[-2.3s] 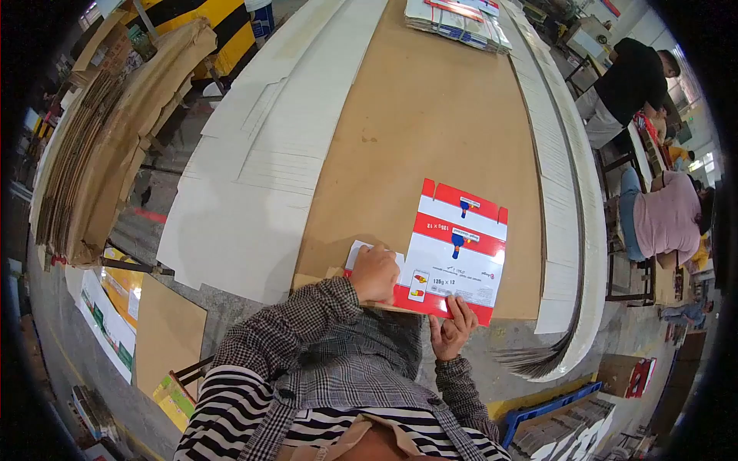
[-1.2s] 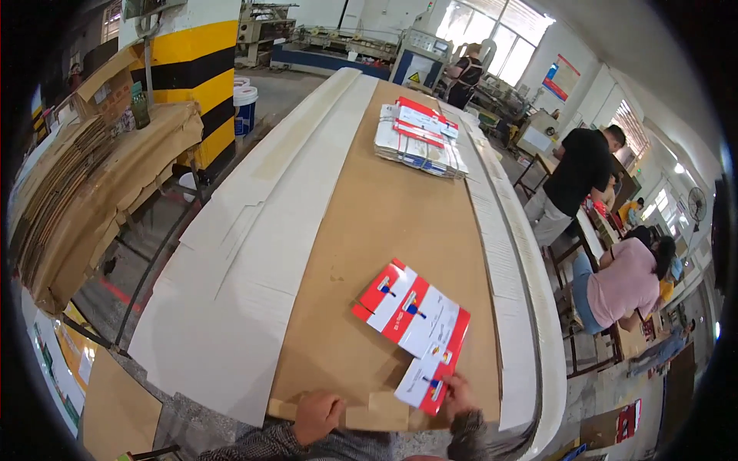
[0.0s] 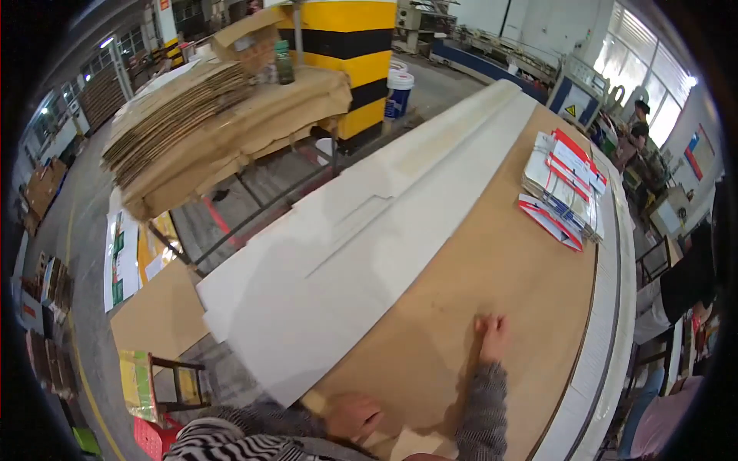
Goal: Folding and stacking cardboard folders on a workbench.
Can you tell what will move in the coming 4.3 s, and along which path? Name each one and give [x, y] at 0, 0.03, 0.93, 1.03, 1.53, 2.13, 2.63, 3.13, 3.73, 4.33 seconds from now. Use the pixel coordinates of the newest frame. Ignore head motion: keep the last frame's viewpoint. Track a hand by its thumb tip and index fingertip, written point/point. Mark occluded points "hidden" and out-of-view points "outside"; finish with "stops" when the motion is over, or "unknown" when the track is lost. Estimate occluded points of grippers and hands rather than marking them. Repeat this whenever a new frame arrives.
red and white cardboard folder: [288, 323] [288, 323] [280, 303] [285, 328] [395, 425] [412, 427] [420, 421] [420, 422] [416, 405] [434, 435]
left hand: [381, 418]/[374, 417] [383, 417]/[376, 415] [217, 301]/[214, 310] [237, 341]/[234, 354] outside [367, 444]/[374, 438] outside/[420, 451] outside/[418, 458] outside [323, 402]/[334, 399]
right hand: [499, 316]/[494, 322] [490, 332]/[485, 336] [442, 448]/[437, 449] [415, 456]/[420, 451] outside outside outside outside outside outside

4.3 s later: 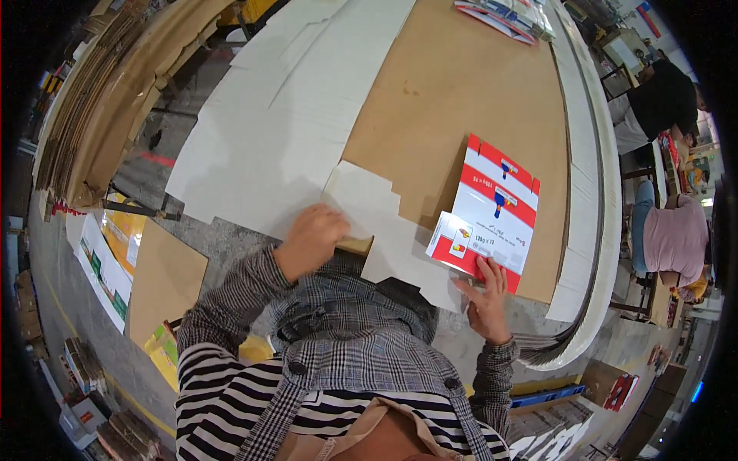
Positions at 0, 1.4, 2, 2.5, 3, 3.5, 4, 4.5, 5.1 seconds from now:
red and white cardboard folder: [461, 230] [469, 226] [484, 231] [488, 226] [488, 225] [486, 229] [501, 231] [492, 68] [500, 30]
left hand: [335, 236]/[343, 226] [379, 275]/[385, 253] [418, 274]/[413, 262] [416, 260]/[419, 247] [415, 262]/[417, 249] [453, 224]/[442, 218] [452, 291]/[450, 271] [381, 210]/[382, 213] [386, 226]/[382, 233]
right hand: [476, 293]/[464, 286] [470, 279]/[479, 271] [476, 289]/[481, 284] [468, 280]/[474, 292] [456, 284]/[467, 301] [462, 285]/[468, 302] [452, 301]/[456, 291] [522, 110]/[519, 110] [485, 55]/[481, 60]

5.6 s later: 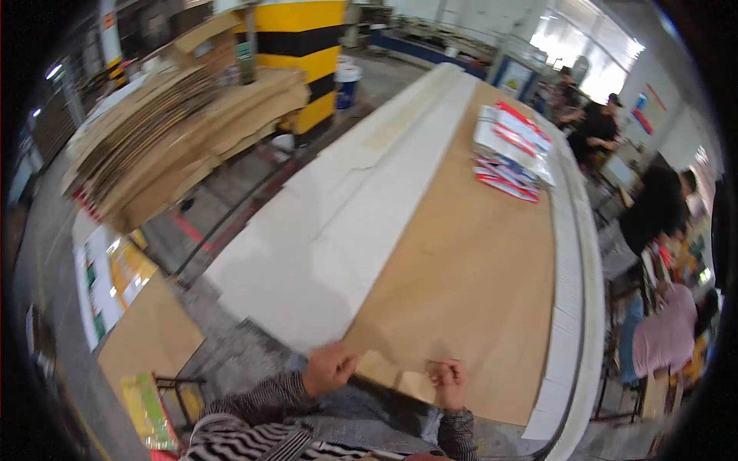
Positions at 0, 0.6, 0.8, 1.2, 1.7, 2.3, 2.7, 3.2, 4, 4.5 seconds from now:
red and white cardboard folder: [283, 294] [285, 283] [298, 270] [390, 331] [425, 376] [431, 368] [435, 366] [456, 378] [453, 366] [454, 369]
left hand: [353, 358]/[350, 358] [214, 274]/[204, 273] [207, 252]/[205, 258] [388, 412]/[381, 410] [397, 399]/[411, 389] [441, 397]/[442, 388] [425, 406]/[448, 394] [412, 407]/[426, 391] [354, 368]/[368, 355] [367, 330]/[378, 323]
right hand: [444, 365]/[440, 363] [445, 363]/[442, 361] [448, 365]/[447, 361] [406, 407]/[406, 386] [488, 440]/[488, 434] [466, 409]/[472, 402] [462, 413]/[458, 403] [455, 406]/[466, 402] [473, 415]/[480, 412] [446, 418]/[442, 406]

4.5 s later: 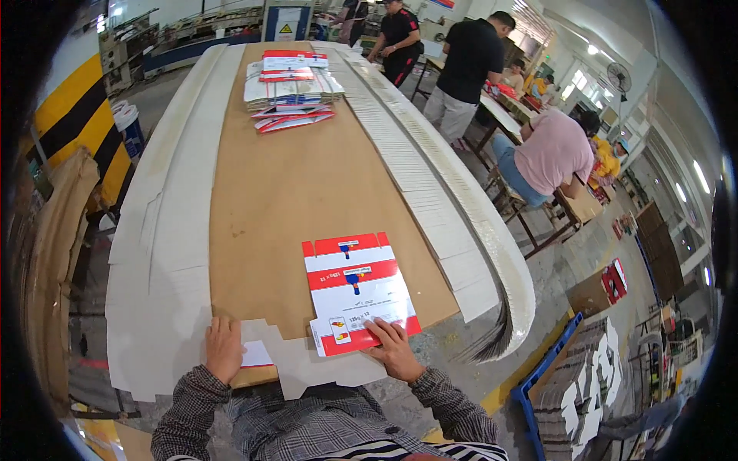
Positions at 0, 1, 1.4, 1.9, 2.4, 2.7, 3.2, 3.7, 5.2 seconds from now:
red and white cardboard folder: [346, 311] [332, 309] [334, 313] [345, 306] [348, 302] [347, 301] [345, 300] [335, 259] [288, 131]
red and white cardboard folder: hidden [166, 355] [166, 355] [166, 355] [166, 355] [166, 355] [166, 355] [166, 355] [176, 343]
left hand: [238, 338]/[239, 326] [309, 387]/[301, 366] [251, 377]/[264, 383] [321, 378]/[309, 371] [315, 361]/[309, 351] [317, 361]/[310, 352] [319, 310]/[310, 313] [292, 345]/[290, 343] [149, 383]/[150, 392]
right hand: [377, 357]/[362, 350] [371, 345]/[374, 337] [373, 352]/[376, 345] [377, 353]/[377, 348] [364, 356]/[381, 362] [364, 360]/[382, 366] [364, 372]/[373, 370] [392, 292]/[384, 281] [351, 311]/[347, 311]

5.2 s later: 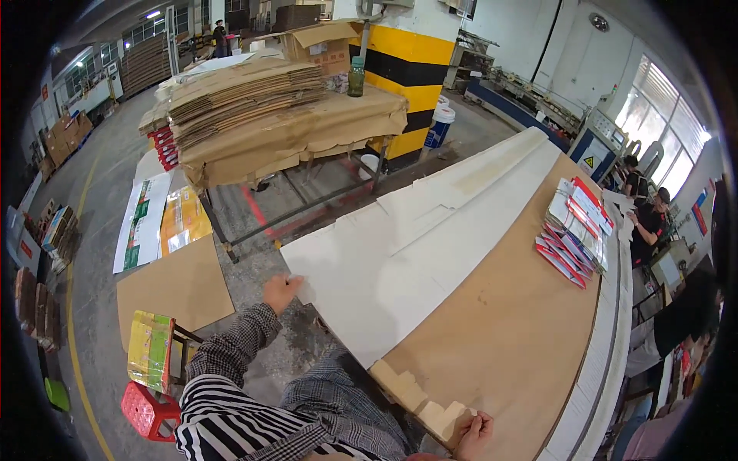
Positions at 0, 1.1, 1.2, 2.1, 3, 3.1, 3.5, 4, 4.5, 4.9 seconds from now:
red and white cardboard folder: [352, 294] [437, 409] [439, 410] [466, 416] [456, 390] [460, 393] [475, 408] stops
left hand: [301, 284]/[290, 285] [419, 430]/[438, 421] [420, 429]/[434, 421] [443, 447]/[456, 442] [407, 459]/[423, 452] [395, 453]/[416, 447] [378, 383]/[391, 376] [387, 413]/[402, 401] [410, 418]/[423, 407] [386, 393]/[385, 405]
right hand: [474, 418]/[470, 416] outside outside [469, 455]/[472, 445] [445, 441]/[457, 438] [447, 447]/[458, 446] outside/[453, 457] [448, 460]/[456, 446] [455, 447]/[461, 446] [451, 452]/[459, 448]

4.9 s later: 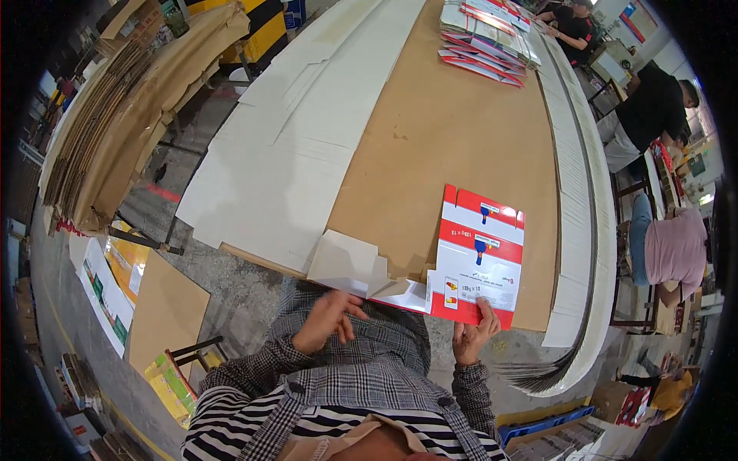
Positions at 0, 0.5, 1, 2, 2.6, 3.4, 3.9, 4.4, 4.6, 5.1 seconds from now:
red and white cardboard folder: [455, 267] [471, 264] [472, 263] [488, 265] [492, 103] [479, 73] stops
red and white cardboard folder: [254, 211] [254, 211] [254, 211] [254, 211] [254, 211] [254, 211] [264, 195] [332, 210] [386, 245] [439, 263]
left hand: [345, 293]/[357, 304] [403, 313]/[398, 301] [405, 299]/[409, 287] [443, 316]/[440, 300] [365, 311]/[367, 306] [323, 255]/[319, 250] [189, 207]/[186, 220] [375, 312]/[359, 314] [396, 338]/[397, 320] [411, 284]/[407, 278]
right hand: [458, 318]/[465, 310] [467, 328]/[469, 324] [452, 320]/[462, 333] [442, 331]/[455, 322] [523, 118]/[523, 121] [452, 242]/[449, 241] [454, 250]/[450, 250] [380, 303]/[372, 280] [471, 324]/[464, 316] [506, 335]/[516, 328]

